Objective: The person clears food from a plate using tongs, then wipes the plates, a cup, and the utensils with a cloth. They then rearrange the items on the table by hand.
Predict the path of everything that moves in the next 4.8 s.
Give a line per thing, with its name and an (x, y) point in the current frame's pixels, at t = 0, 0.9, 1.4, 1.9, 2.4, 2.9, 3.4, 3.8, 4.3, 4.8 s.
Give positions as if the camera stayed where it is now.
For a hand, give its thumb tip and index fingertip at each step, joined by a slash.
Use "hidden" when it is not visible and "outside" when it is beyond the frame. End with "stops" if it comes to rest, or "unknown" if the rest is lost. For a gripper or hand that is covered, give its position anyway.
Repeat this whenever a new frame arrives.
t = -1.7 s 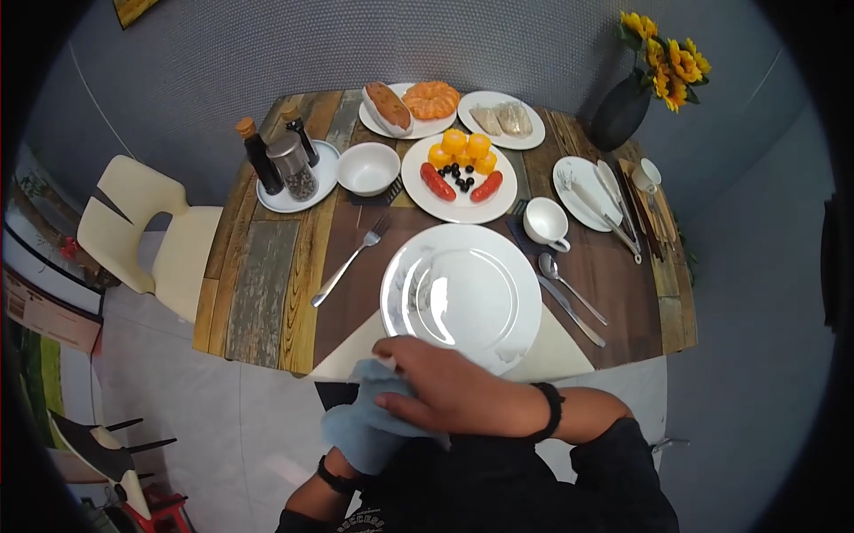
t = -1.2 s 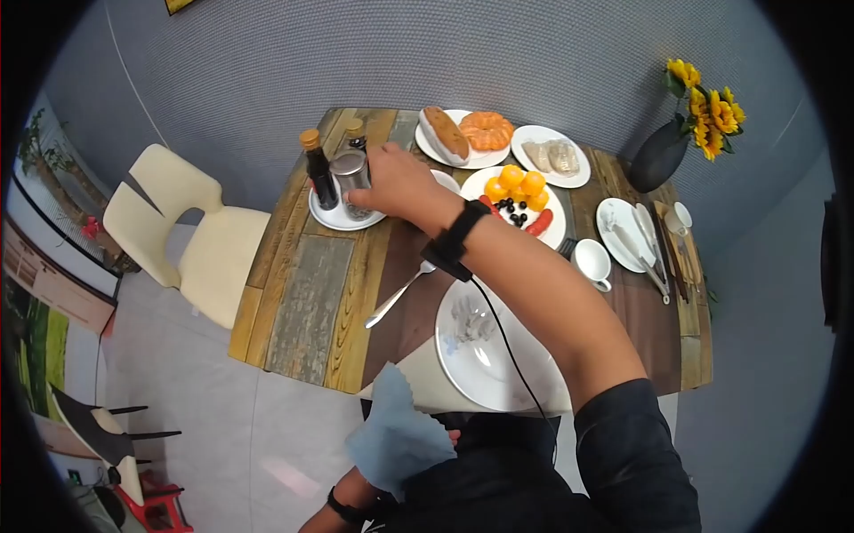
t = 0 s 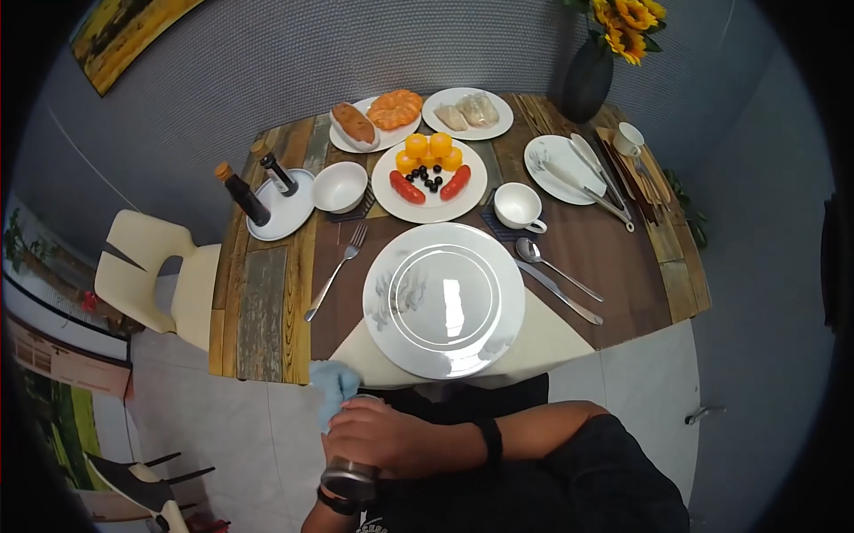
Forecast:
light blue cloth: (334, 386) (330, 393) (348, 420) (391, 408) (384, 430) (376, 421) (377, 387) (381, 397) (359, 397) (291, 346)
glass pepper grinder with steel lid: (352, 460) (374, 414) (386, 416) (409, 353) (428, 383) (425, 395) (422, 409) (589, 275) (615, 230) (611, 231)
left hand: (388, 392)/(368, 348) (326, 357)/(336, 338) (376, 389)/(359, 355) (442, 377)/(418, 341) (429, 363)/(438, 352) (436, 407)/(429, 378) (421, 400)/(408, 377) (365, 379)/(388, 356) (312, 393)/(348, 351) (250, 351)/(281, 311)
right hand: (359, 466)/(328, 452) (369, 434)/(367, 395) (387, 445)/(372, 394) (401, 382)/(407, 339) (418, 430)/(404, 357) (402, 429)/(419, 351) (409, 421)/(409, 381) (564, 279)/(588, 243) (598, 233)/(618, 211) (576, 255)/(577, 256)

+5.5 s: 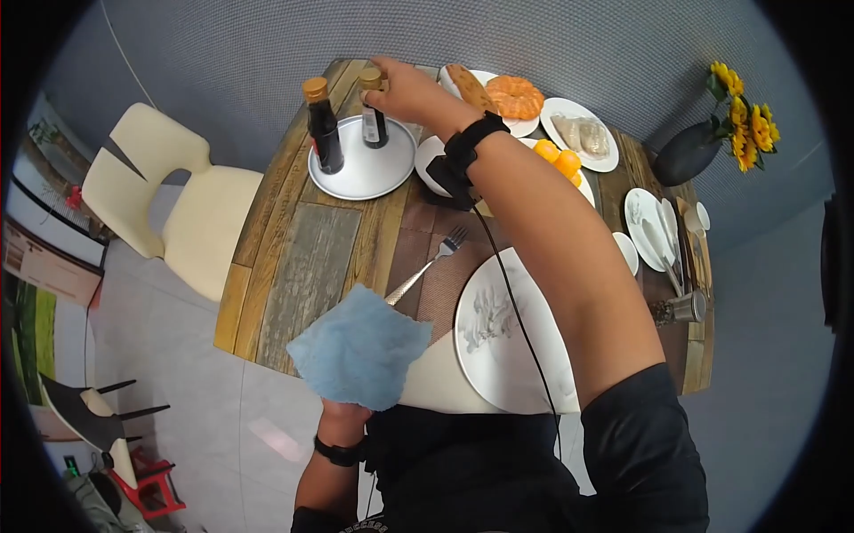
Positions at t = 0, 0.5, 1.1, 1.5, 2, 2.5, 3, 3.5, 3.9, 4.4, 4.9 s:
light blue cloth: (359, 349) (362, 358) (451, 466) (470, 460) (471, 468) (462, 450) (474, 436) (462, 454) (440, 424) (468, 435) (581, 415)
small sauce bottle with gold cap: (372, 112) (408, 139) (485, 442) (532, 442) (504, 455) (525, 436) (547, 449) (672, 329) (663, 300) stops
left hand: (311, 349)/(359, 309) (335, 367)/(362, 317) (508, 447)/(501, 429) (520, 456)/(517, 439) (522, 456)/(515, 439) (509, 438)/(504, 426) (525, 449)/(515, 412) outside/(449, 406) (433, 459)/(436, 418) (443, 466)/(455, 420) (431, 358)/(443, 332)
right hand: (364, 95)/(372, 63) (392, 118)/(415, 103) (490, 468)/(506, 439) (542, 471)/(560, 440) (516, 482)/(526, 456) (536, 461)/(550, 434) (556, 479)/(586, 440) (692, 333)/(698, 322) (680, 294)/(690, 286) (651, 387)/(662, 341) (609, 425)/(576, 414)

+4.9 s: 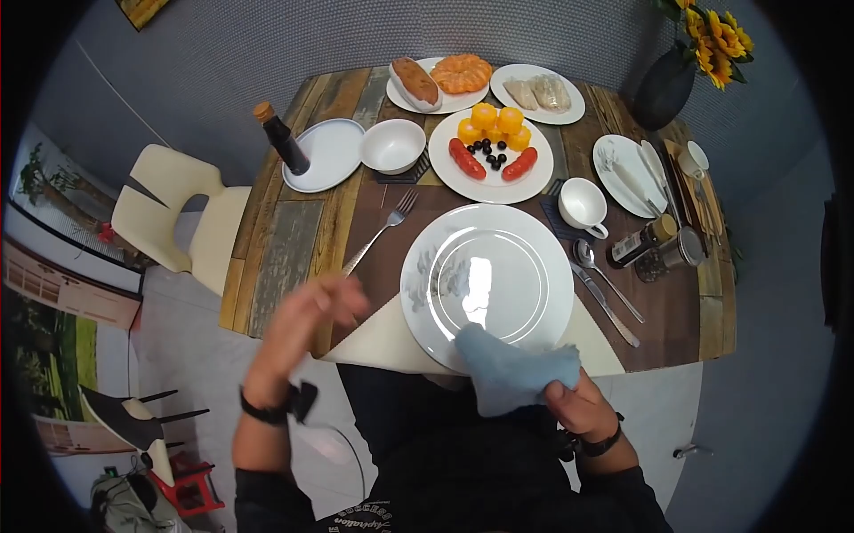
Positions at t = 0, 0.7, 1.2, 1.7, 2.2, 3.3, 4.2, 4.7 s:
light blue cloth: (514, 370) (506, 392) (460, 348) (492, 381) (504, 376) (468, 394) (611, 355) (612, 354)
tall dark sauce bottle with orange cap: (283, 140) (280, 138) (400, 380) (460, 415) (502, 432) (304, 349) (250, 239) (250, 241)
left hand: (329, 298)/(355, 282) (272, 112)/(263, 118) (438, 380)/(413, 357) (499, 425)/(487, 397) (527, 447)/(514, 418) (231, 334)/(239, 319) (230, 213)/(231, 208) (234, 219)/(230, 206)
right hand: (549, 384)/(513, 370) (555, 390)/(510, 379) (443, 445)/(450, 437) (444, 444)/(448, 392) (468, 387)/(460, 359) (503, 419)/(477, 402) (653, 332)/(633, 315) (650, 326)/(633, 314)

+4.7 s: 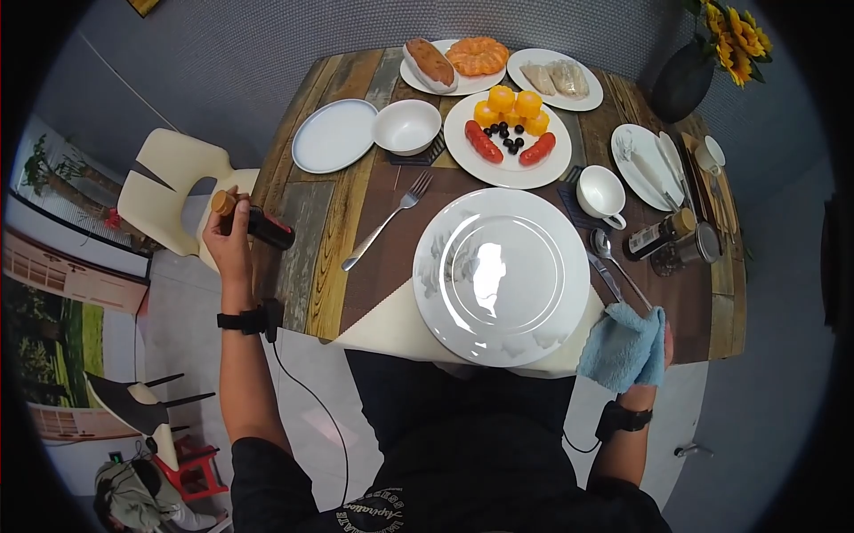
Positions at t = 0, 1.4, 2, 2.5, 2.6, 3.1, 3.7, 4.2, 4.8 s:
light blue cloth: (624, 348) (619, 352) (625, 357) (468, 373) (492, 351) (453, 382) (487, 371) (504, 340) (576, 366)
small white plate with blue rim: (335, 136) (326, 139) (358, 229) (506, 344) (502, 349) (477, 343) (427, 314) (478, 350) (357, 269)
left hand: (241, 200)/(237, 188) (308, 159)/(315, 161) (299, 290)/(302, 248) (426, 366)/(440, 328) (421, 361)/(437, 326) (389, 348)/(416, 320) (339, 335)/(358, 304) (403, 369)/(416, 329) (276, 298)/(296, 271)
right hand: (664, 322)/(647, 308) (662, 330)/(647, 323) (669, 371)/(641, 331) (456, 412)/(461, 401) (467, 398)/(475, 389) (440, 436)/(436, 418) (458, 422)/(463, 384) (453, 389)/(453, 367) (608, 364)/(599, 363)

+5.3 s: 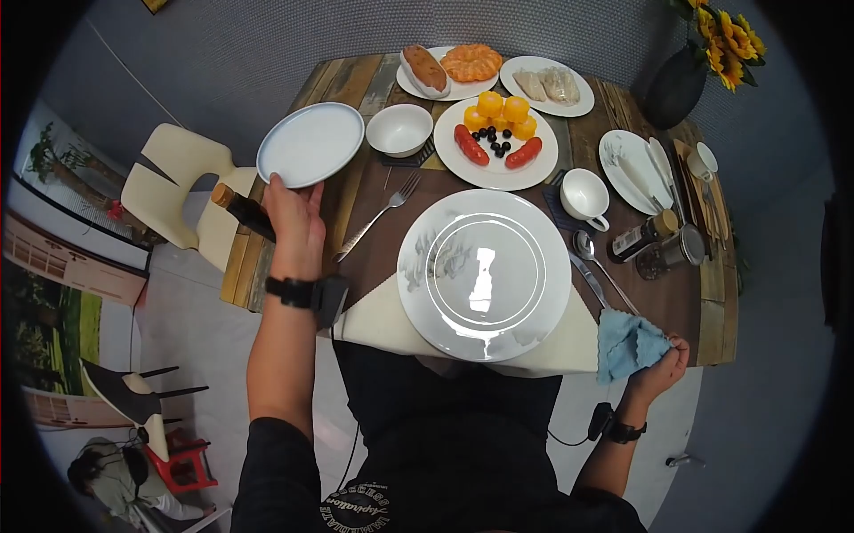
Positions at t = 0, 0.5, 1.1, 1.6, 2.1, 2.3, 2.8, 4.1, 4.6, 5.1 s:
tall dark sauce bottle with orange cap: (246, 212) (246, 212) (246, 212) (246, 212) (246, 212) (246, 212) (253, 206) (324, 104) stops
small white plate with blue rim: (311, 145) (320, 143) (328, 145) stops
left hand: (273, 174)/(284, 161) (294, 159)/(298, 154) (304, 154)/(309, 159) (310, 156)/(313, 160) (300, 228)/(282, 204) (239, 221)/(214, 210) (245, 197)/(240, 188) (323, 86)/(307, 84) (317, 93)/(290, 90) (619, 235)/(614, 186)

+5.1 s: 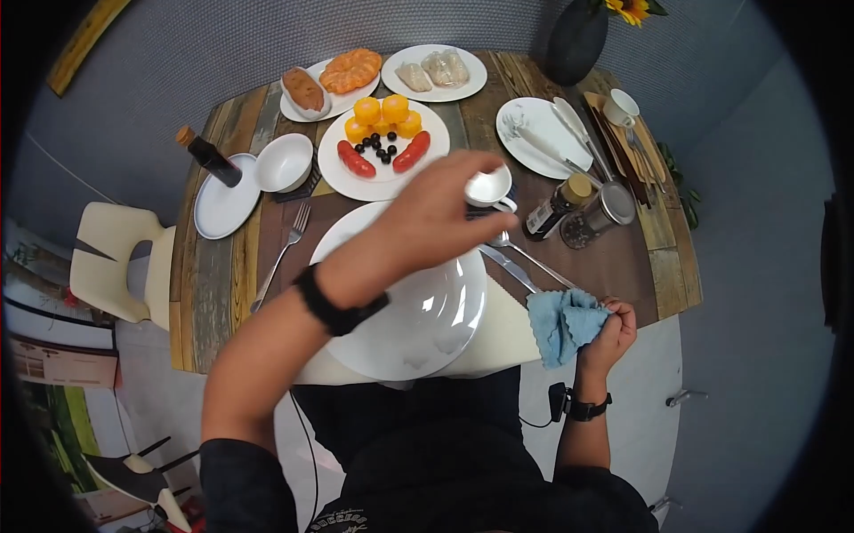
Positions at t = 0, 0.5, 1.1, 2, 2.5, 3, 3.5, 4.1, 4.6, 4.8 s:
glass pepper grinder with steel lid: (598, 216) (598, 216) (598, 216) (598, 216) (598, 216) (598, 216) (598, 216) (611, 201) (201, 169) (189, 195)
small sauce bottle with gold cap: (555, 208) (562, 194) (182, 195) (186, 193) (187, 191) (191, 189) (191, 189) (191, 189) hidden hidden
left hand: (509, 223)/(497, 168) (564, 217)/(557, 186) (181, 187)/(174, 177) (186, 183)/(177, 177) (190, 185)/(181, 179) (167, 188)/(151, 191) (567, 241)/(563, 176) (620, 229)/(610, 175) (206, 157)/(177, 129) (190, 182)/(167, 172)

